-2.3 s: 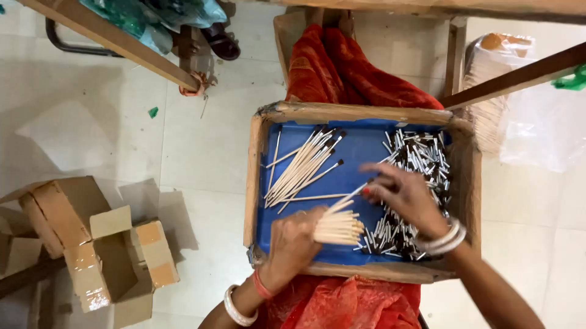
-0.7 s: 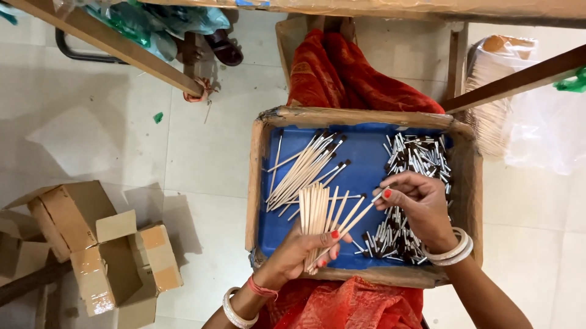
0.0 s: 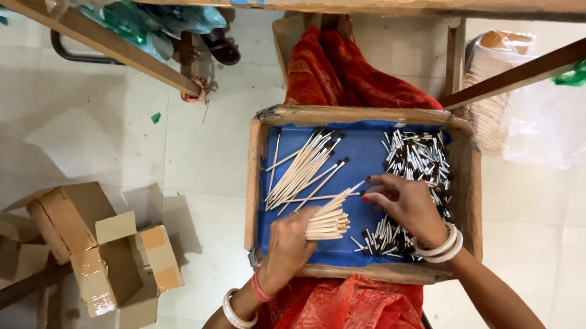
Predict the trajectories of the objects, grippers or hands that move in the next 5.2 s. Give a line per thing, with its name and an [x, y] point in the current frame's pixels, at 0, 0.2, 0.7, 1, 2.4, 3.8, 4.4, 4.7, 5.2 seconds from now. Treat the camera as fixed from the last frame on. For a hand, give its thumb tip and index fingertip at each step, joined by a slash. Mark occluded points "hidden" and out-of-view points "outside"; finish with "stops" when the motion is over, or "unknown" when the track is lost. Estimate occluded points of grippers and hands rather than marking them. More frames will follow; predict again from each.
bundle of wooden sticks: [325, 225] [317, 217] [306, 217] [308, 215] [313, 217] [316, 213] [321, 216] stops
small wooden paintbrush: hidden hidden hidden hidden hidden [346, 214] [355, 219] [360, 222] [362, 220]
left hand: [314, 228]/[323, 210] [299, 223]/[303, 197] [328, 227]/[333, 228] [331, 229]/[339, 236] [336, 232]/[345, 240] [332, 224]/[337, 235] [341, 228]/[343, 238] [344, 233]/[346, 243] [342, 232]/[345, 237]
right hand: [370, 197]/[370, 179] [378, 197]/[381, 183] [393, 188]/[386, 183] [391, 191]/[384, 186] [386, 194]/[378, 192] [390, 188]/[381, 176] [394, 195]/[382, 181] [389, 189]/[385, 179] [394, 198]/[387, 191]

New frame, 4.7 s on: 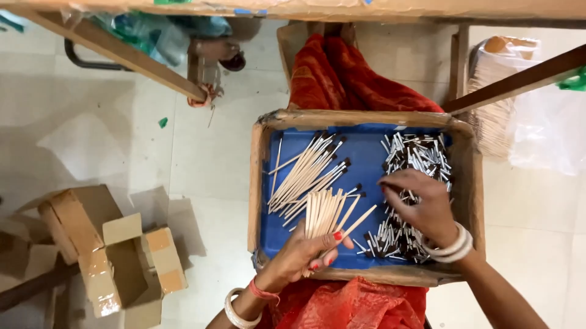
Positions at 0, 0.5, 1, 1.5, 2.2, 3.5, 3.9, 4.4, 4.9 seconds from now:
bundle of wooden sticks: [322, 219] [322, 219] [315, 217] [304, 210] [312, 215] [311, 223] [316, 220] [318, 216] [298, 210]
small wooden paintbrush: hidden hidden hidden [339, 212] [351, 221] hidden hidden hidden hidden
left hand: [341, 233]/[344, 243] [339, 233]/[343, 238] [292, 224]/[298, 201] [325, 222]/[333, 230] [332, 232]/[340, 240] [325, 229]/[333, 218] [329, 228]/[337, 228] [329, 232]/[336, 230] [296, 220]/[307, 202]
right hand: [386, 189]/[382, 179] [391, 198]/[384, 191] [379, 156]/[382, 149] [379, 152]/[387, 148] [385, 198]/[381, 192] [357, 164]/[363, 158] [372, 176]/[365, 175] [365, 188]/[357, 193] [378, 183]/[369, 173]

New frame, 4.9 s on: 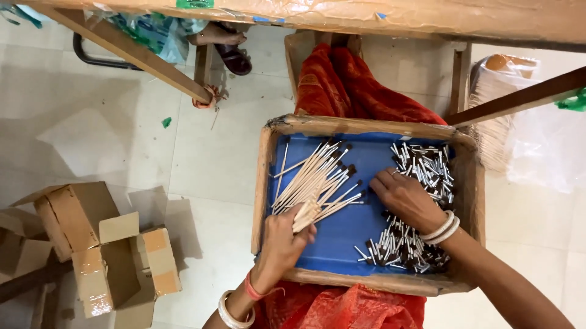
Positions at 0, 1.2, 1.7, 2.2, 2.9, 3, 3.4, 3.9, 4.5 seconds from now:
bundle of wooden sticks: [308, 214] [327, 222] [309, 214] [311, 216] [318, 220] [317, 221] [309, 219] [311, 217] [280, 218]
left hand: [306, 224]/[317, 207] [307, 229]/[315, 208] [325, 219]/[333, 219] [331, 226]/[339, 240] [300, 229]/[314, 203] [314, 225]/[330, 196] [331, 228]/[347, 232] [335, 230]/[349, 240] [303, 213]/[311, 214]
right hand: [386, 192]/[378, 182] [372, 194]/[378, 185] [381, 193]/[378, 186] [383, 191]/[376, 188] [385, 180]/[388, 179] [385, 180]/[387, 175] [387, 191]/[384, 184] [390, 198]/[390, 194] [397, 222]/[389, 215]

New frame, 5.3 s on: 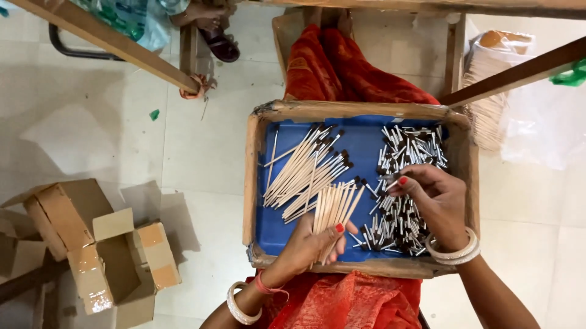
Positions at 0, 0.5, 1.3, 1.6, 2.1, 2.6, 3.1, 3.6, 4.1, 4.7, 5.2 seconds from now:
bundle of wooden sticks: [332, 214] [333, 219] [318, 209] [326, 217] [318, 209] [312, 206] [309, 204] [314, 208] [329, 216] [327, 211] [321, 203]
small wooden paintbrush: hidden hidden hidden [347, 212] [334, 195] hidden hidden hidden hidden hidden hidden
left hand: [342, 224]/[353, 232] [344, 234]/[351, 240] [307, 229]/[329, 224] [330, 230]/[340, 239] [297, 222]/[308, 201] [319, 212]/[330, 212] [326, 212]/[333, 219] [293, 212]/[300, 197] [337, 222]/[354, 221] [343, 222]/[350, 238] [302, 217]/[310, 191]
right hand: [405, 179]/[400, 172] [385, 189]/[380, 186] [379, 185]/[374, 177] [388, 181]/[382, 176] [357, 180]/[353, 170] [366, 175]/[362, 162] [378, 176]/[371, 172] [394, 154]/[388, 145] [422, 158]/[416, 153] [391, 181]/[386, 173] [377, 168]/[372, 153]

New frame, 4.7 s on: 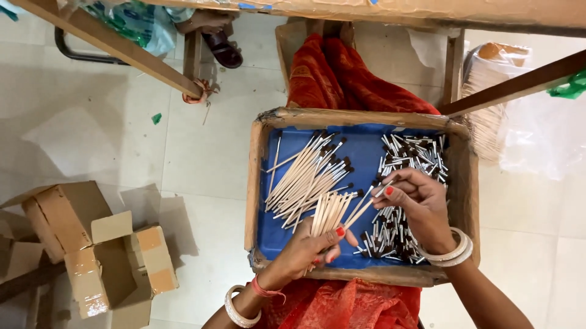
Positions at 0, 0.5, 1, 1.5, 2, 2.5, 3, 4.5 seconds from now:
bundle of wooden sticks: [328, 218] [321, 210] [323, 221] [330, 218] [332, 217] [315, 214] [326, 219] [327, 229]
small wooden paintbrush: hidden hidden hidden [356, 216] [347, 199] hidden hidden hidden
left hand: [343, 228]/[350, 244] [302, 223]/[310, 197] [336, 226]/[346, 223] [343, 224]/[354, 237] [319, 228]/[332, 207] [327, 214]/[342, 225] [344, 225]/[355, 247] [341, 232]/[352, 230]
right hand: [391, 188]/[386, 181] [377, 175]/[372, 160] [407, 146]/[409, 139] [387, 188]/[381, 182] [380, 189]/[374, 179] [399, 189]/[401, 185] [380, 200]/[375, 194] [416, 206]/[403, 195]

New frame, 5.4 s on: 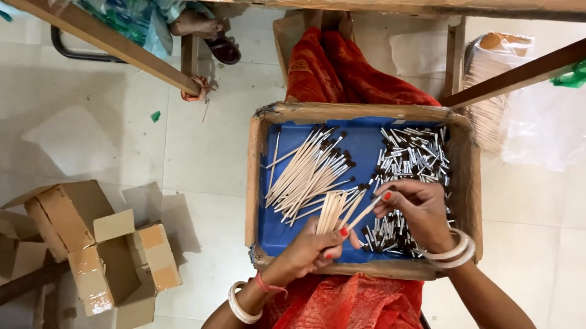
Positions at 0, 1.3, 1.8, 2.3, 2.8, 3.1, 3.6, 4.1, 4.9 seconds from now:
bundle of wooden sticks: [330, 218] [319, 212] [323, 215] [324, 216] [324, 216] [331, 217] [321, 198] [338, 217] [336, 213]
small wooden paintbrush: hidden [350, 215] [354, 219] [359, 219] [358, 221] [349, 195] hidden hidden hidden
left hand: [347, 230]/[353, 245] [336, 217]/[349, 240] [339, 221]/[352, 246] [340, 227]/[351, 249] [340, 228]/[349, 249] [313, 226]/[326, 209] [324, 219]/[335, 215] [342, 225]/[352, 233] [320, 229]/[337, 227]
right hand: [387, 193]/[379, 191] [402, 197]/[387, 187] [409, 187]/[402, 180] [392, 197]/[387, 191] [389, 199]/[383, 195] [379, 186]/[374, 171] [389, 187]/[376, 180] [390, 186]/[385, 179] [374, 192]/[372, 187]

